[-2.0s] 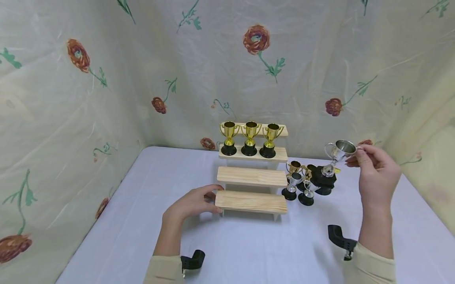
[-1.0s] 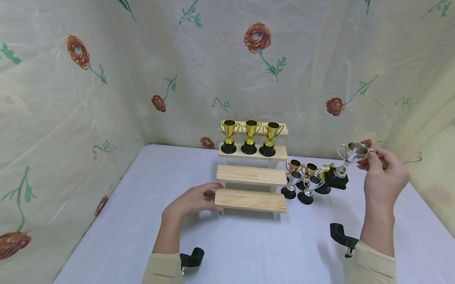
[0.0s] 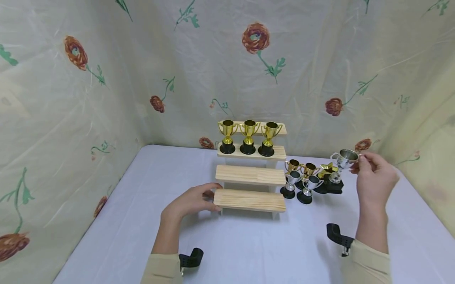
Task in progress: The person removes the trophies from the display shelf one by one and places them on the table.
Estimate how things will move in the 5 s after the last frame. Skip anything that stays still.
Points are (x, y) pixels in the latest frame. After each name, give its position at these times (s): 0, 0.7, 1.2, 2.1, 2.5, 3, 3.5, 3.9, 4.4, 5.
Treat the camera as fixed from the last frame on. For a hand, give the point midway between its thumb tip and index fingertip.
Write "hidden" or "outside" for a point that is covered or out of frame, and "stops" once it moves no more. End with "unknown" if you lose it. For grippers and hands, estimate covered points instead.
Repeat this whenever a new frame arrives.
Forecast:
large silver trophy with square black base: (339, 170) (331, 179) (329, 183) (333, 187) (334, 188) (336, 190) (334, 190) (321, 192) stops
right hand: (358, 154) (349, 162) (345, 167) (347, 172) (346, 174) (345, 176) (347, 174) (347, 168) (340, 161) (321, 155)

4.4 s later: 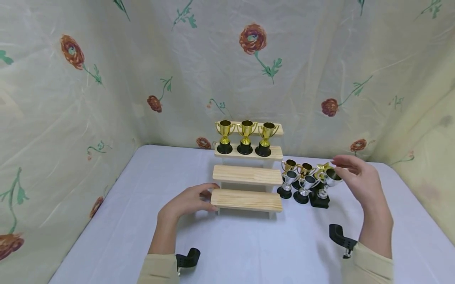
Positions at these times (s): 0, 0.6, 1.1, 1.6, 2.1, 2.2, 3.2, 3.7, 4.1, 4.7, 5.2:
gold cup trophy with round black base: (266, 140) (266, 140) (266, 140) (266, 140) (266, 140) (266, 140) (266, 140) (266, 142) (267, 143) (269, 146) (275, 152)
right hand: (336, 161) (318, 155) (313, 152) (297, 148) (290, 142) (289, 141) (281, 127) (280, 132) (281, 132) (283, 135) (290, 139)

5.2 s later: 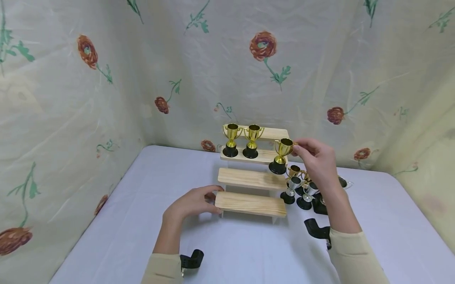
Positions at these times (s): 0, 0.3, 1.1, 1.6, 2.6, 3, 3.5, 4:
gold cup trophy with round black base: (281, 156) (285, 159) (293, 171) (297, 177) (300, 189) (296, 197) (294, 204) (292, 207)
right hand: (296, 145) (300, 148) (309, 159) (312, 165) (314, 177) (309, 185) (306, 190) (305, 194)

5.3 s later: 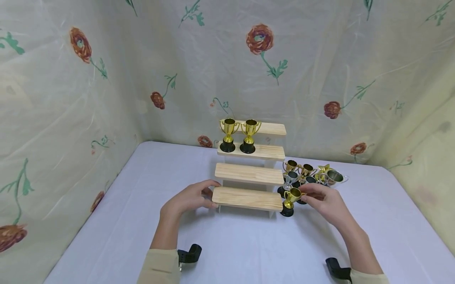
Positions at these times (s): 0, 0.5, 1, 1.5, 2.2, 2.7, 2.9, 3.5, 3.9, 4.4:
right hand: (304, 189) (304, 184) (301, 179) (296, 176) (289, 164) (281, 155) (280, 151) (270, 140) (267, 133) (265, 126)

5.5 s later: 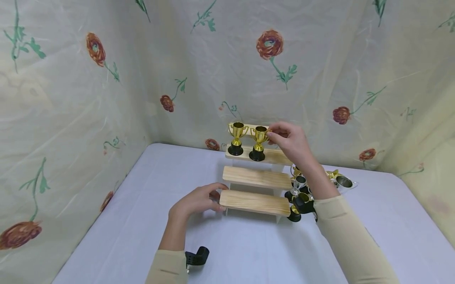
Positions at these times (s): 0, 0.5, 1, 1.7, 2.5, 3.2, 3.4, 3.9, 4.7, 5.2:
gold cup trophy with round black base: (259, 144) (262, 145) (268, 149) (276, 156) (298, 164) (308, 173) (311, 177) (320, 182) (331, 188) (330, 192)
right hand: (272, 134) (277, 135) (282, 140) (291, 146) (311, 154) (323, 161) (326, 164) (335, 169) (347, 175) (344, 179)

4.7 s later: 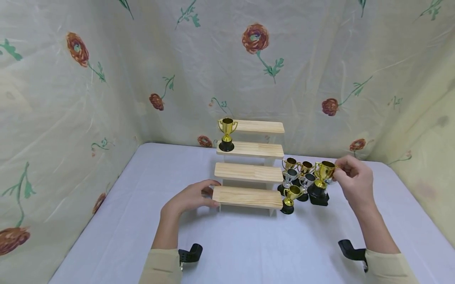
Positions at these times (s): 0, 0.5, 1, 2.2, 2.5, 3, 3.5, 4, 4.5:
gold cup trophy with round black base: (321, 180) (320, 184) (317, 186) (308, 197) (306, 200) stops
right hand: (336, 166) (334, 171) (332, 175) (322, 186) stops

